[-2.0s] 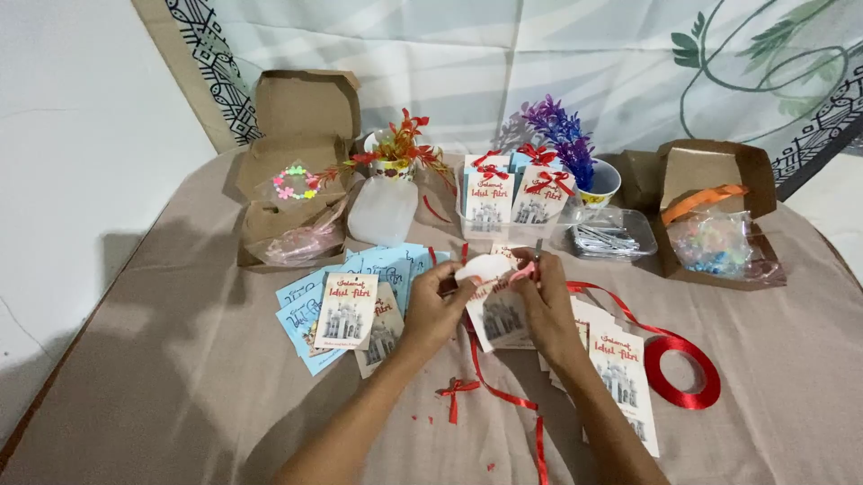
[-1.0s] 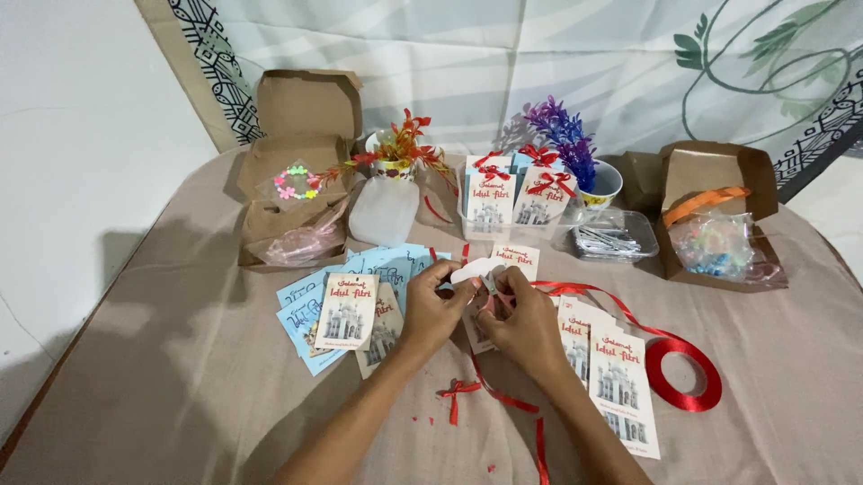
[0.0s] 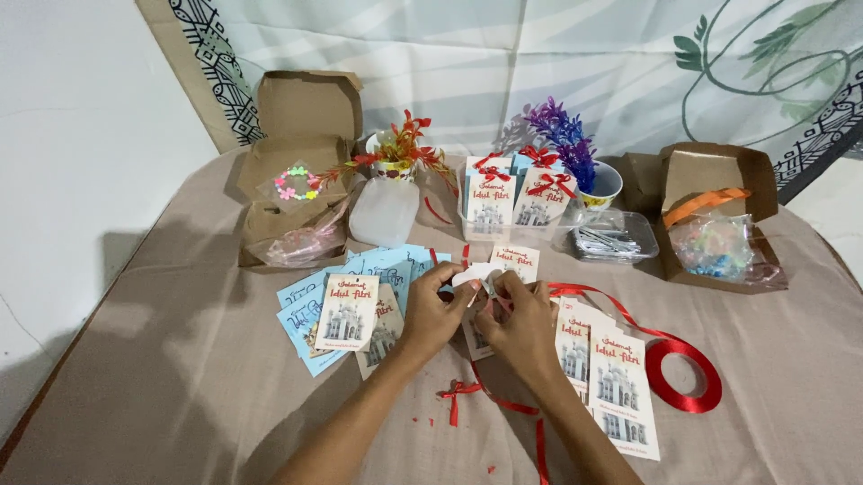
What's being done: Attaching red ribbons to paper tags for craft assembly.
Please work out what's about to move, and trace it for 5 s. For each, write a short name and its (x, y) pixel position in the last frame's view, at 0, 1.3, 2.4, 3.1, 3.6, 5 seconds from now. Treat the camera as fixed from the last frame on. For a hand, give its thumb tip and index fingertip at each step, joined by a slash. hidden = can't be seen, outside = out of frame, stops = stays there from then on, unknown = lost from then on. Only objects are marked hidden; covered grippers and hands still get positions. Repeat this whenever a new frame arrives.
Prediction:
cream Idul Fitri paper tag: (477, 296) (477, 300) (471, 301) (471, 307) stops
small pink-handled scissors: (495, 299) (495, 302) (491, 301) (493, 302) (495, 306) (539, 302)
right hand: (482, 318)/(493, 303) (482, 315)/(487, 301) (483, 313)/(491, 302) (479, 313)/(489, 305) (481, 310)/(491, 309) (612, 236)/(608, 243)

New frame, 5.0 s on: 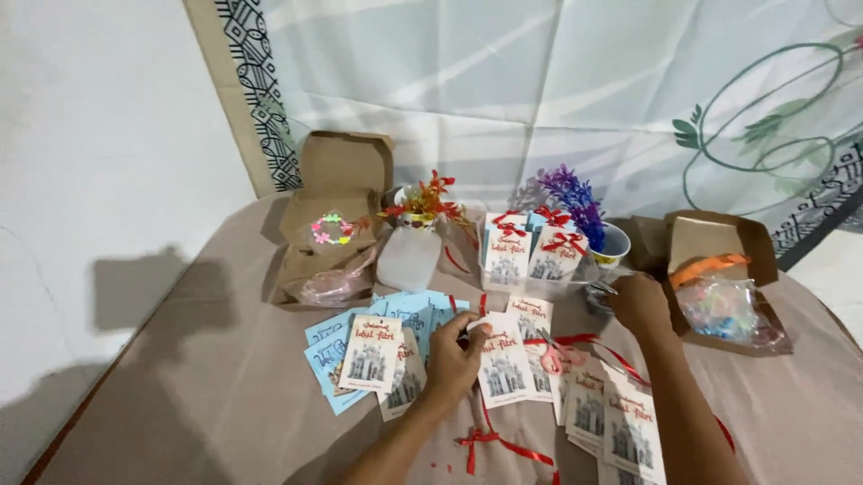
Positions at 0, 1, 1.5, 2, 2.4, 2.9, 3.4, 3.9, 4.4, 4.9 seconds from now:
small red ribbon bow: (472, 441) (472, 441) (472, 441) (464, 433) (493, 335) (494, 335) (490, 334) (487, 327) (482, 320) (487, 326)
thin silver twist tie: hidden (585, 294) (528, 343) (465, 398) (499, 328) (505, 323) (501, 316) (497, 318) stops
left hand: (487, 325)/(488, 322) (473, 318)/(474, 319) (465, 317)/(457, 298) (446, 308)/(448, 305) (491, 328)/(483, 313) (494, 339)/(492, 324) (492, 338)/(496, 322) (487, 330)/(488, 324) (485, 325)/(481, 314) (490, 332)/(486, 323)
right hand: (618, 295)/(615, 302) (598, 293)/(591, 288) (504, 414)/(506, 424) (482, 413)/(488, 428) (509, 344)/(503, 339) (510, 340)/(507, 339) (500, 345)/(500, 343) (498, 349)/(495, 346) (503, 344)/(506, 331) (496, 343)/(504, 323)

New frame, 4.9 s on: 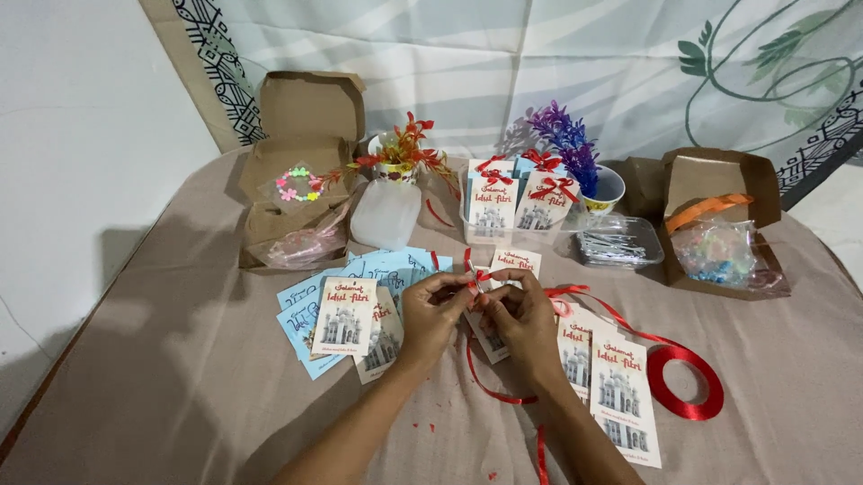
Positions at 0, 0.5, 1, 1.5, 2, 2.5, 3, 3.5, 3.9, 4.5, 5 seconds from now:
small red ribbon bow: (476, 280) (481, 283) (484, 282) (485, 287) (491, 289) (492, 288) (488, 291) stops
thin silver twist tie: (487, 276) (490, 282) (473, 276) (473, 277) (457, 288) (456, 289) (476, 279) (486, 279) stops
left hand: (479, 287)/(474, 277) (482, 293)/(475, 282) (481, 284)/(477, 282) (479, 283)/(474, 280) (481, 284)/(480, 286) (485, 285)/(484, 283) (488, 294)/(486, 289) (489, 296)/(488, 292) (489, 294)/(485, 286) (489, 291)/(482, 281) (484, 289)/(483, 278)

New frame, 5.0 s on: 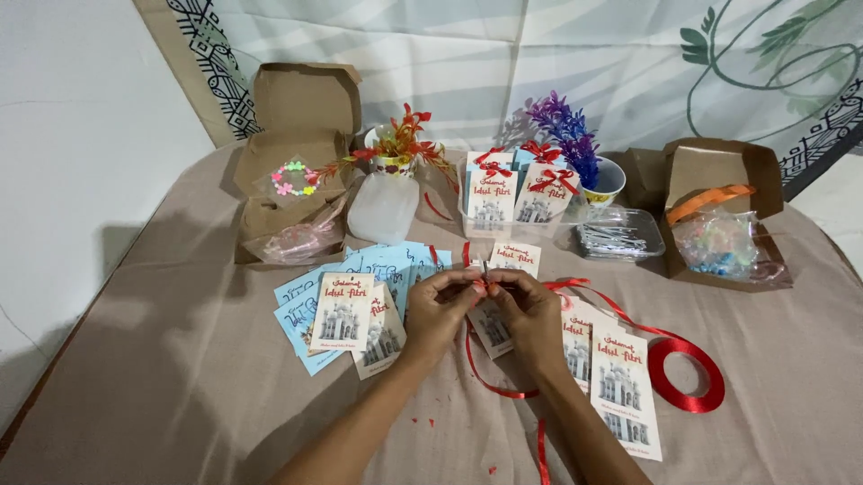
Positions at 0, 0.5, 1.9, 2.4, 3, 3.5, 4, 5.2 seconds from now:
thin silver twist tie: (484, 272) (482, 275) (479, 269) (476, 272) (477, 275) (477, 276) (472, 278) (484, 299)
left hand: (483, 283)/(481, 272) (487, 286)/(481, 278) (491, 288)/(485, 285) (488, 285)/(485, 285) (483, 282)/(482, 283) (482, 284)/(478, 279) (474, 278)/(477, 283) (454, 275)/(460, 262)

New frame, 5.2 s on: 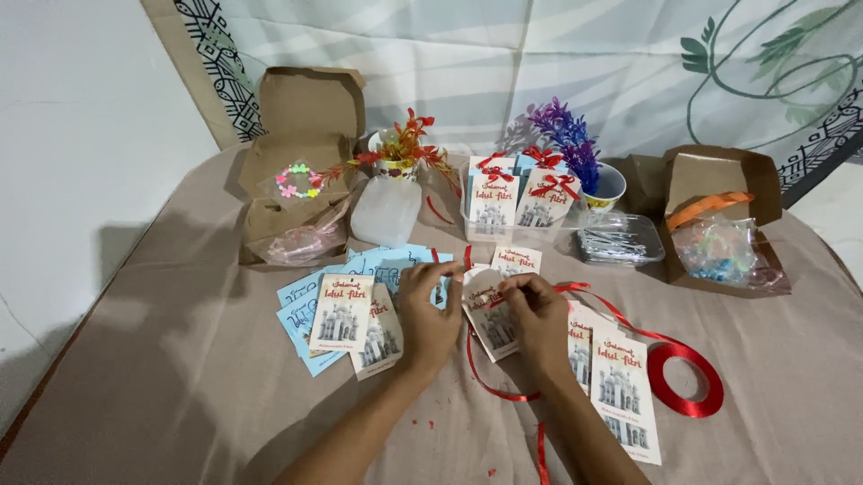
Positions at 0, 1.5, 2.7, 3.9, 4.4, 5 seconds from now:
cream Idul Fitri paper tag: (494, 317) (489, 302) (491, 309) (483, 310) stops
small red ribbon bow: (494, 299) (482, 298) (485, 304) (476, 304) (471, 289) (470, 288)
thin silver twist tie: (485, 302) (484, 287) (498, 280) hidden (453, 268) (450, 266)
left hand: (456, 278)/(462, 264) (474, 274)/(472, 283) (484, 287)/(488, 291) (459, 286)/(468, 279) (453, 272)/(456, 269) (452, 269)/(454, 267)
right hand: (503, 292)/(496, 290) (493, 300)/(492, 302) (496, 297)/(495, 301) (488, 296)/(482, 295) (489, 303)/(483, 295) (490, 305)/(487, 293)

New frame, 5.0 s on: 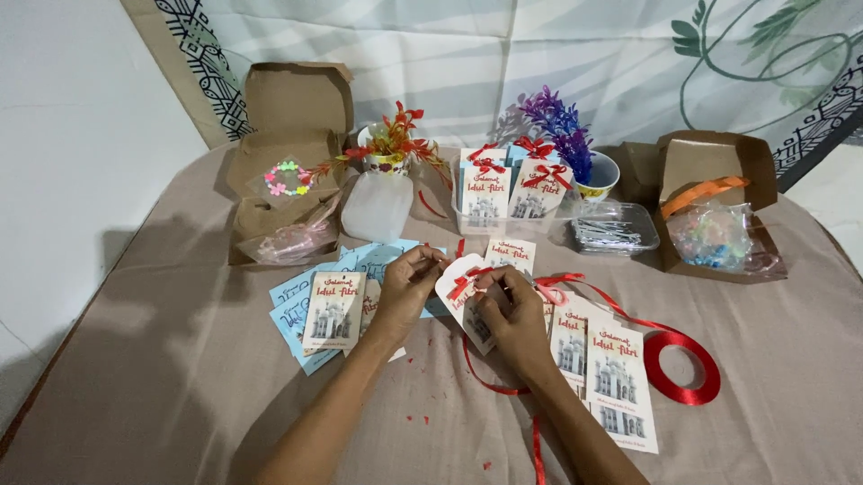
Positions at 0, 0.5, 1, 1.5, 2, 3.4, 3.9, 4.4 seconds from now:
left hand: (444, 264)/(447, 261) (443, 262)/(446, 259) (445, 265)/(453, 261) (444, 263)/(448, 262) (452, 264)/(457, 263) (459, 266)/(462, 264) (464, 276)/(471, 269) (459, 273)/(465, 270)
right hand: (484, 299)/(480, 288) (485, 290)/(498, 265) (491, 288)/(484, 282) (482, 295)/(477, 293) (487, 291)/(479, 278) (484, 287)/(487, 279) (484, 287)/(484, 287) (480, 291)/(479, 292)

